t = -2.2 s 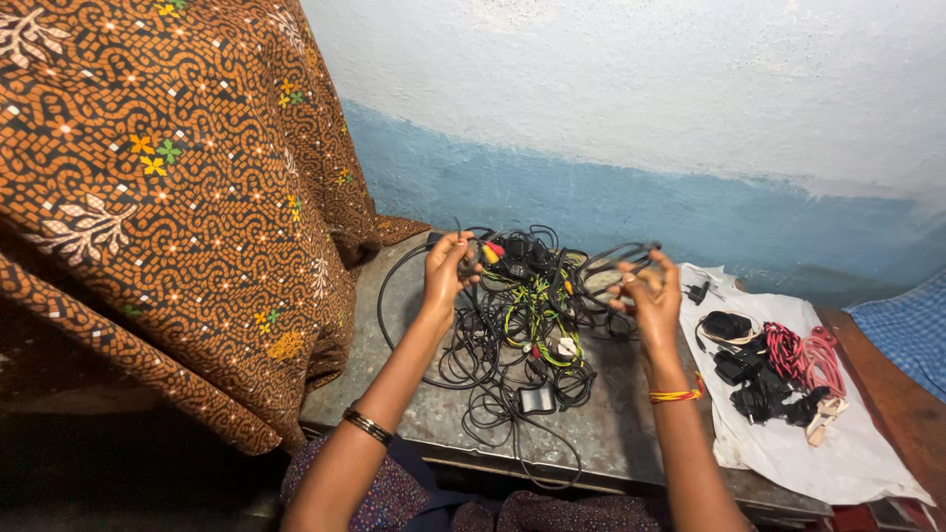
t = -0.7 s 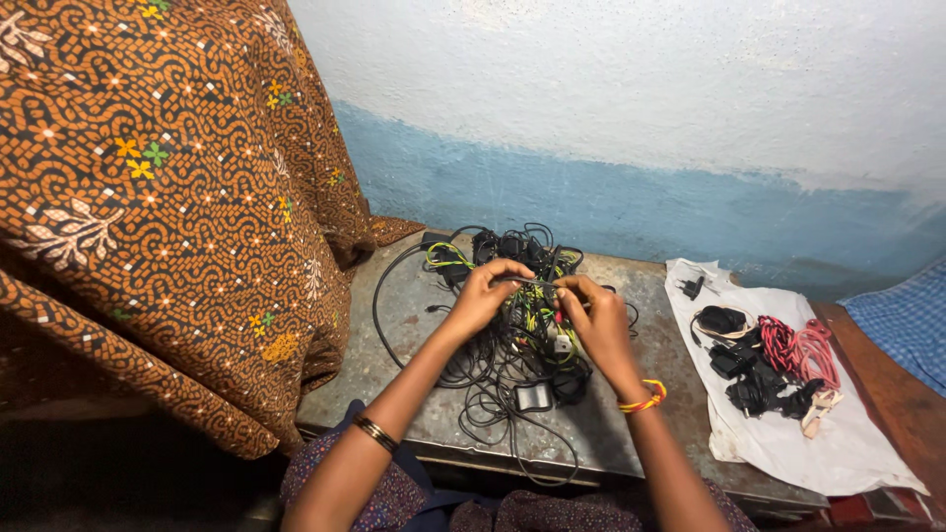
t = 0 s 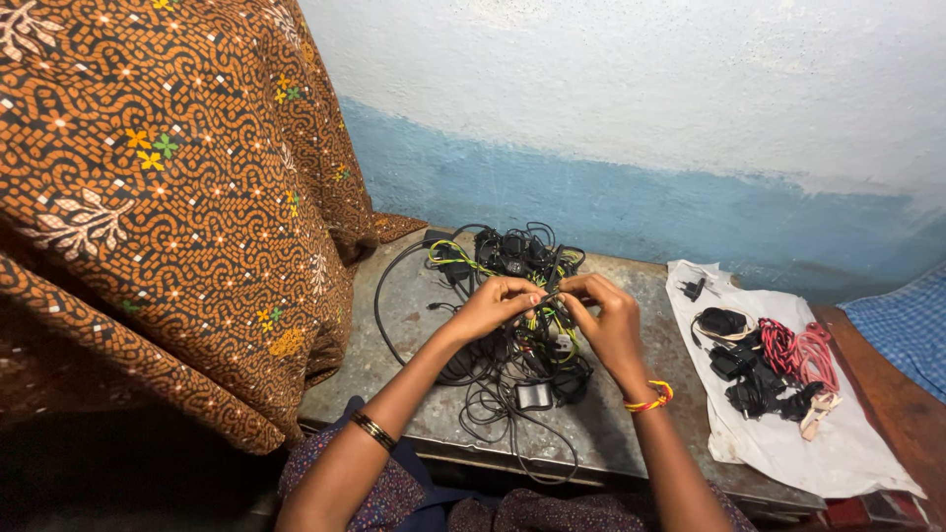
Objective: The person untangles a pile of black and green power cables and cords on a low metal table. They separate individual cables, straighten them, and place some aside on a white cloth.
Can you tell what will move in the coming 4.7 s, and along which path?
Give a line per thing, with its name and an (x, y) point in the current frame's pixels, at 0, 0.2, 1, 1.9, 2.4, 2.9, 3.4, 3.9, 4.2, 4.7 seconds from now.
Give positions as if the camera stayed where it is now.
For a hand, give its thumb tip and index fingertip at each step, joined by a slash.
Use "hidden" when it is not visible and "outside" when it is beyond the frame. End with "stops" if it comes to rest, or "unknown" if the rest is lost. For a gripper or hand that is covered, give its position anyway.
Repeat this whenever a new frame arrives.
black AV cable with red, yellow and white plugs: (544, 304) (544, 304) (545, 296) (554, 299) (563, 304) (560, 303) (555, 301) (559, 304) (562, 315) (552, 306)
left hand: (537, 300)/(546, 300) (535, 299)/(545, 299) (533, 281)/(544, 284) (543, 300)/(551, 290) (555, 310)/(559, 308) (551, 311)/(551, 301) (553, 299)/(552, 289) (553, 298)/(560, 308) (552, 315)/(557, 321) (545, 295)/(547, 297)
right hand: (564, 295)/(566, 288) (566, 296)/(570, 288) (560, 298)/(564, 287) (566, 293)/(568, 283) (574, 292)/(578, 288) (564, 297)/(568, 290) (572, 295)/(582, 267) (574, 301)/(576, 275) (567, 307)/(571, 273) (560, 310)/(560, 298)

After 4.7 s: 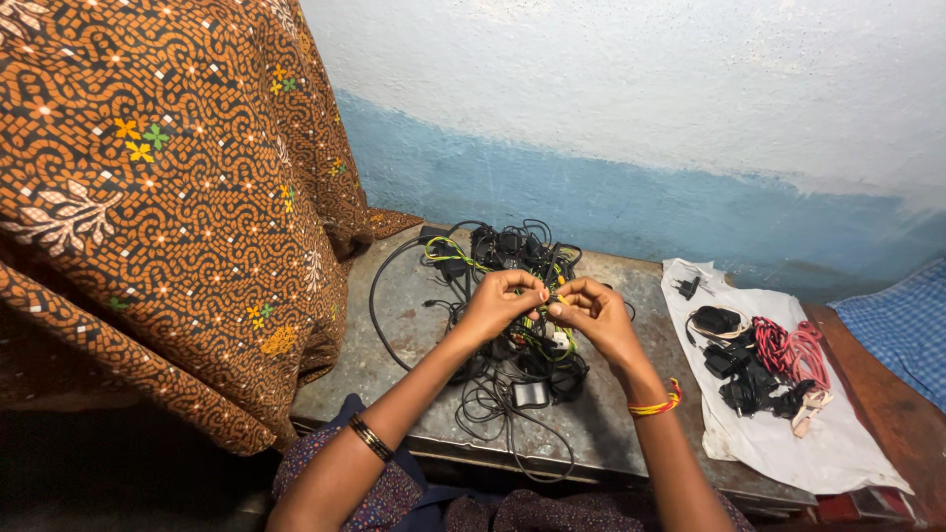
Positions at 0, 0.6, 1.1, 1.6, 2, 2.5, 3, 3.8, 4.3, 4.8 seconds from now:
left hand: (542, 293)/(544, 295) (548, 308)/(549, 310) (541, 313)/(539, 307) (544, 284)/(549, 284) (543, 293)/(550, 300) (546, 296)/(550, 290) (551, 310)/(550, 299) (550, 314)/(553, 320) (545, 277)/(555, 283) (539, 296)/(533, 292)
right hand: (556, 308)/(557, 296) (563, 307)/(560, 296) (561, 311)/(553, 298) (556, 296)/(556, 279) (569, 300)/(563, 288) (569, 298)/(568, 290) (567, 303)/(567, 291) (562, 312)/(555, 301) (569, 294)/(577, 261) (547, 307)/(546, 301)

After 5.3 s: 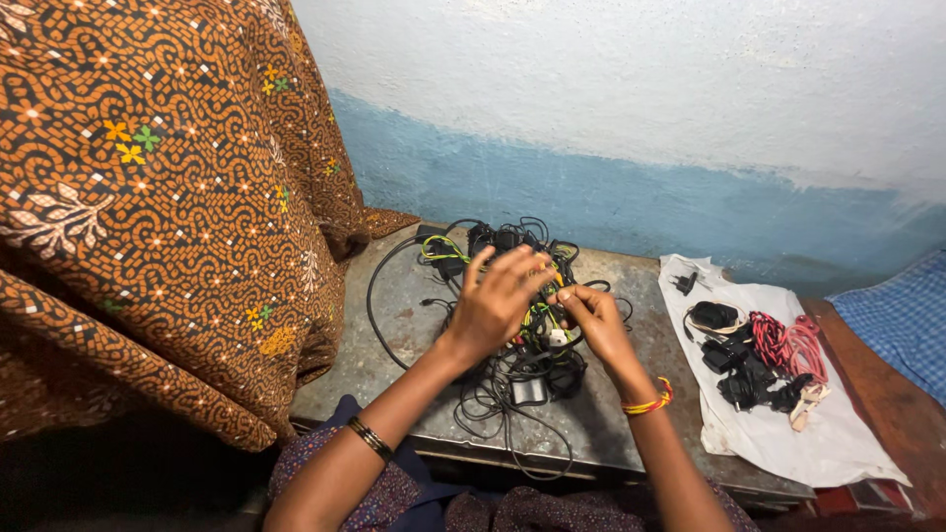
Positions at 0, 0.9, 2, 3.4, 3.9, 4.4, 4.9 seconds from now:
black AV cable with red, yellow and white plugs: (547, 300) (526, 270) (522, 301) (551, 309) (546, 313) (526, 310) (491, 292)
left hand: (527, 294)/(547, 272) (446, 222)/(479, 221) (510, 275)/(531, 279) (545, 311)/(557, 319) (545, 301)/(559, 322) (522, 278)/(533, 290) (457, 240)/(472, 248)
right hand: (563, 294)/(551, 302) (586, 290)/(581, 294) (537, 314)/(534, 291) (566, 298)/(563, 283) (565, 289)/(558, 281) (556, 293)/(527, 290) (515, 320)/(520, 347)

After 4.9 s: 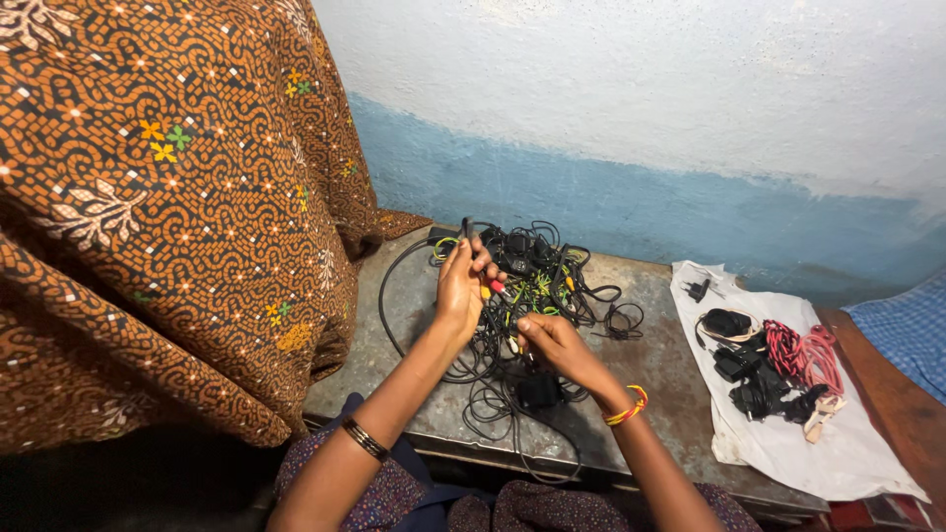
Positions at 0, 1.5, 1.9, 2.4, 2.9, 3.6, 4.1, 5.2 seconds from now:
black AV cable with red, yellow and white plugs: (498, 293) (557, 307) (508, 301) (486, 294) (501, 272) (559, 310) (544, 299) (472, 279)
left hand: (464, 240)/(479, 249) (530, 282)/(542, 300) (481, 265)/(502, 277) (453, 242)/(468, 250) (484, 239)/(458, 233) (549, 316)/(531, 298) (526, 276)/(522, 302) (425, 222)/(436, 236)
right hand: (521, 321)/(527, 347) (602, 278)/(603, 272) (524, 319)/(524, 296) (506, 332)/(516, 325) (566, 297)/(559, 304) (600, 284)/(592, 290) (579, 298)/(580, 293) (543, 316)/(539, 327)

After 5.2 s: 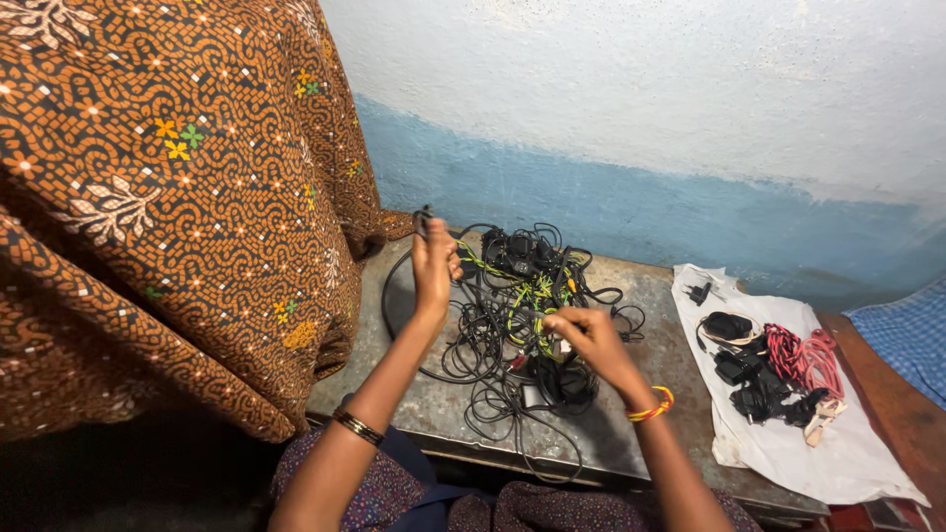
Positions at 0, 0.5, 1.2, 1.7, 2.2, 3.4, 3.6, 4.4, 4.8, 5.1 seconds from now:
black AV cable with red, yellow and white plugs: (480, 281) (564, 307) (579, 325) (526, 294) (454, 279) (557, 310) (551, 298) (476, 268) (529, 293) (545, 320)
left hand: (435, 224)/(445, 237) (545, 304)/(529, 314) (583, 340)/(568, 359) (510, 269)/(525, 279) (417, 226)/(436, 240) (556, 320)/(534, 334) (541, 297)/(553, 319) (480, 255)/(479, 252) (518, 302)/(507, 279) (533, 333)/(538, 323)
right hand: (550, 319)/(546, 330) (597, 293)/(606, 313) (603, 287)/(607, 308) (550, 313)/(550, 297) (513, 348)/(512, 352) (588, 294)/(594, 298) (596, 286)/(590, 293) (536, 332)/(533, 324) (577, 303)/(582, 299) (553, 314)/(559, 302)

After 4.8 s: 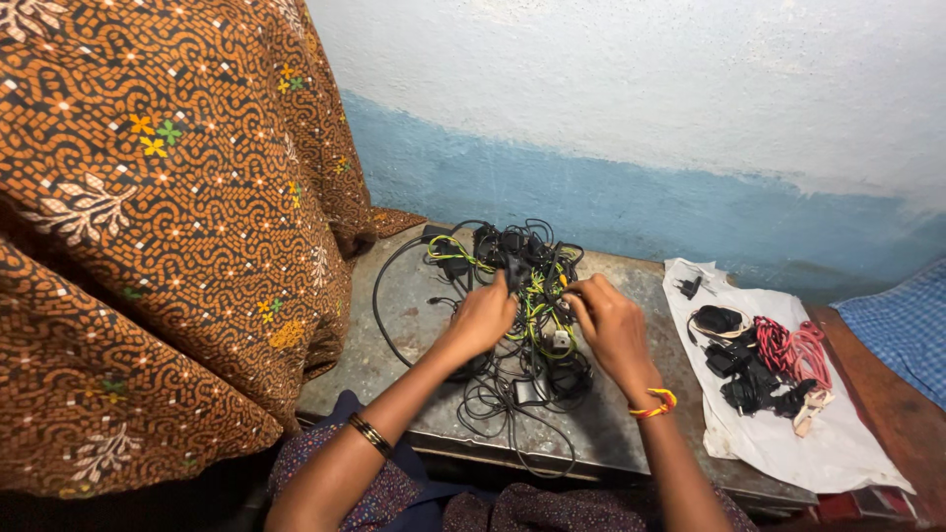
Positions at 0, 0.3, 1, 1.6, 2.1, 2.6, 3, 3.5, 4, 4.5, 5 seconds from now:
black AV cable with red, yellow and white plugs: (520, 288) (537, 315) (555, 318) (525, 294) (528, 301) (525, 302) (527, 309) (526, 310) (539, 315) (533, 314) (529, 315)
left hand: (510, 297)/(498, 275) (525, 328)/(530, 318) (521, 321)/(553, 289) (529, 284)/(536, 282) (536, 296)/(545, 288) (529, 300)/(540, 293) (524, 302)/(539, 297) (530, 299)/(542, 299) (542, 305)/(552, 311) (538, 300)/(550, 303) (533, 298)/(545, 308)
right hand: (568, 297)/(573, 293) (544, 309)/(550, 297) (560, 300)/(547, 300) (538, 311)/(544, 271) (547, 301)/(546, 271) (547, 312)/(547, 288) (554, 309)/(547, 291) (553, 315)/(540, 287) (571, 310)/(559, 299) (556, 313)/(557, 296) (555, 317)/(548, 297)

